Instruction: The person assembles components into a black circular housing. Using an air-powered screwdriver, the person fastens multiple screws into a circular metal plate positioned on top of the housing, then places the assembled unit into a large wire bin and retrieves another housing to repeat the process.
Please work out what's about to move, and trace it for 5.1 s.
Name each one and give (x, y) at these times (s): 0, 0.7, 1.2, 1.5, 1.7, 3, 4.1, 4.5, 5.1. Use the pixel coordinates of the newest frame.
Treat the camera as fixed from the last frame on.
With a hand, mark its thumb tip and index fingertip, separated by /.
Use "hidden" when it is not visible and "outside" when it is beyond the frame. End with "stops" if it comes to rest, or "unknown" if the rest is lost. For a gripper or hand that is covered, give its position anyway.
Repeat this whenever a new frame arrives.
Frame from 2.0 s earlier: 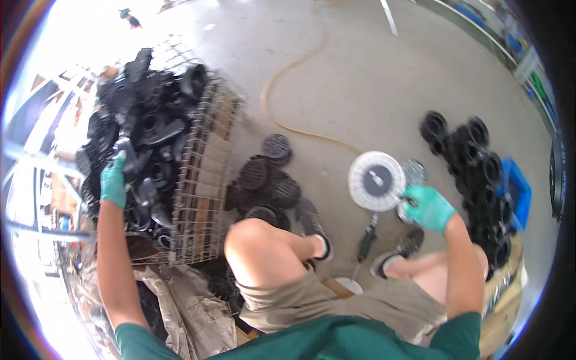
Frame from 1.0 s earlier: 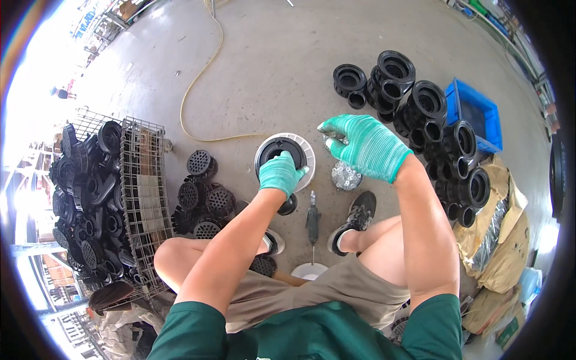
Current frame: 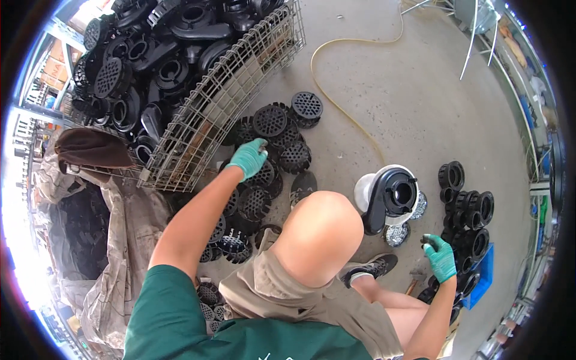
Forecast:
black perforated round cover: (258, 151) (317, 118) (464, 213) (430, 203) (417, 196) (410, 192) (408, 193) (409, 193) (420, 189)
left hand: (265, 153)/(265, 144) (304, 126)/(302, 103) (410, 211)/(464, 184) (384, 210)/(412, 161) (383, 205)/(401, 162) (397, 162)/(398, 175) (397, 163)/(397, 174) (396, 161)/(398, 174) (430, 220)/(457, 189)
right hand: (426, 247)/(425, 236) (424, 222)/(423, 211) (454, 211)/(448, 192) (427, 205)/(433, 185) (413, 199)/(419, 188) unknown

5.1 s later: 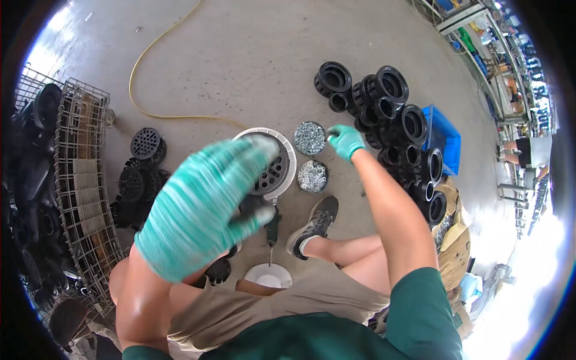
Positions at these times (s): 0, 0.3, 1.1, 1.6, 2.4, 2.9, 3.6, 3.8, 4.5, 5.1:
handful of small metal screws: hidden hidden (333, 141) (305, 200) (256, 191) (251, 179) (260, 185) (260, 185) (265, 187) (298, 235)
handful of metal washers: hidden hidden hidden hidden hidden hidden (322, 181) (322, 182) (328, 182) (312, 218)
left hand: (266, 212)/(274, 146) (251, 217)/(256, 174) (266, 211)/(276, 166) (275, 160)/(312, 175) (249, 172)/(265, 160) (242, 162)/(256, 158) (252, 167)/(267, 162) (253, 166)/(268, 162) (256, 167)/(271, 164) (272, 183)/(316, 203)
right hand: (331, 137)/(329, 131) (315, 147)/(313, 136) (333, 135)/(332, 130) (318, 194)/(303, 181) (312, 184)/(313, 170) (315, 180)/(314, 173) (327, 180)/(323, 173) (325, 180)/(321, 172) (326, 179)/(324, 176) (319, 247)/(298, 238)

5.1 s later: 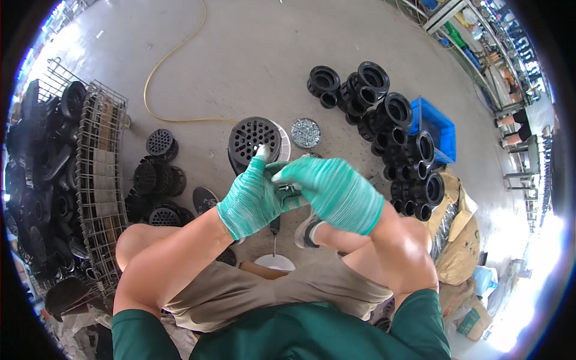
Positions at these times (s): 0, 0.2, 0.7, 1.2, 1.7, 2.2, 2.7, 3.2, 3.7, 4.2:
handful of small metal screws: (286, 189) (281, 190) (282, 176) (265, 170) (254, 172) (256, 171) hidden hidden hidden hidden
handful of metal washers: (302, 186) (285, 194) (282, 183) (268, 180) (256, 177) (255, 176) hidden hidden hidden hidden
left hand: (262, 142)/(300, 162) (255, 144)/(297, 163) (273, 146)/(296, 149) (253, 138)/(275, 141) (238, 144)/(253, 145) (241, 144)/(251, 142) (255, 149)/(265, 150) (259, 156)/(269, 154) (256, 158)/(263, 153) (255, 157)/(262, 159)
right hand: (300, 187)/(281, 175) (297, 185)/(275, 168) (297, 142)/(282, 128) (264, 158)/(249, 123) (263, 159)/(265, 139) (267, 168)/(264, 155) (269, 164)/(269, 150) (272, 151)/(274, 146) (276, 161)/(270, 149) (274, 151)/(271, 146)

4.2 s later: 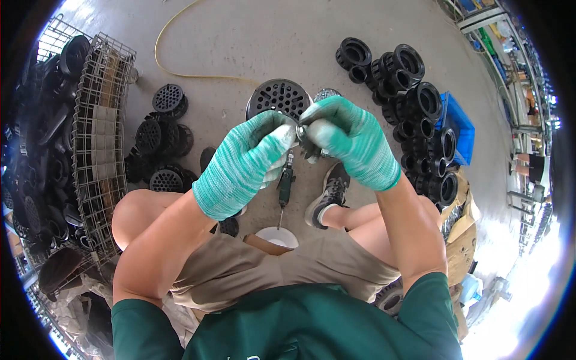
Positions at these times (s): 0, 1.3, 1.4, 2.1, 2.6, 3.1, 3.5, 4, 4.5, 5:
green pneumatic screwdriver: (285, 185) (421, 81) (469, 68) (414, 64) (404, 68) (377, 70) (367, 76) (330, 103) (340, 91) (337, 91)
metal screw with washer: (301, 131) (262, 84) (274, 95) (294, 113) (294, 118) (294, 117) (295, 120) hidden hidden hidden
left hand: (292, 127)/(297, 131) (260, 82)/(264, 89) (271, 94)/(274, 101) (290, 111)/(291, 115) (292, 117)/(293, 117) (295, 121)/(293, 113) (293, 123)/(289, 116) (291, 133)/(275, 104) (292, 131)/(282, 100) (291, 132)/(280, 98)
right hand: (315, 123)/(308, 116) (426, 74)/(409, 60) (470, 54)/(442, 26) (405, 50)/(407, 36) (404, 47)/(396, 43) (357, 62)/(360, 51) (339, 74)/(343, 58) (299, 107)/(300, 86) (306, 100)/(302, 84) (303, 102)/(301, 85)

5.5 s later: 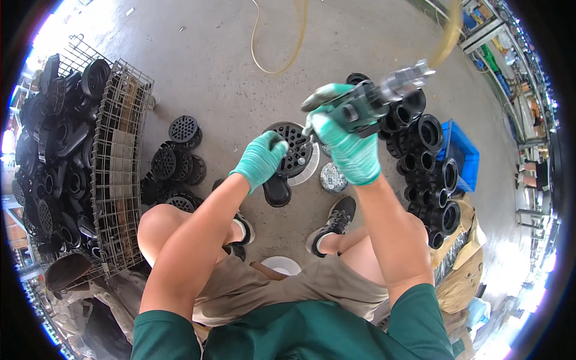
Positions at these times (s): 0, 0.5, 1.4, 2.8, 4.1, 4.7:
green pneumatic screwdriver: (358, 108) (380, 108) (326, 130) (330, 132) (403, 106) (395, 102)
handful of small metal screws: hidden (289, 159) (298, 168) (294, 168) hidden hidden
left hand: (286, 152)/(282, 140) (287, 153)/(294, 141) (296, 144)/(301, 141) (297, 145)/(302, 148) (292, 154)/(291, 153) (291, 154)/(290, 147)
right hand: (317, 120)/(320, 96) (353, 120)/(352, 104) (306, 153)/(311, 134) (310, 155)/(314, 147) (402, 87)/(398, 79) (392, 80)/(389, 77)

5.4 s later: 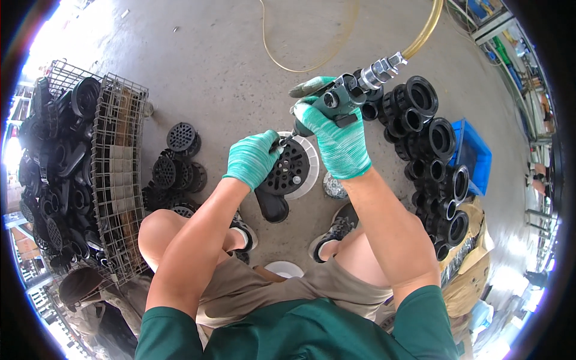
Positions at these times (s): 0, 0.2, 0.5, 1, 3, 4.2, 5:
green pneumatic screwdriver: (335, 102) (326, 102) (291, 116) (292, 108) (301, 165) (314, 153) (320, 153)
handful of small metal screws: hidden hidden hidden hidden (281, 173) (278, 162) (282, 181)
left hand: (280, 148)/(273, 141) (281, 147)/(273, 142) (282, 149)/(273, 147) (285, 149)/(279, 147) (262, 159)/(275, 141) (289, 188)/(288, 146) (283, 174)/(276, 142)
right hand: (301, 108)/(306, 88) (291, 114)/(295, 91) (262, 139)/(260, 103) (268, 130)/(263, 113) (289, 187)/(290, 154) (286, 177)/(293, 152) (293, 174)/(293, 150)

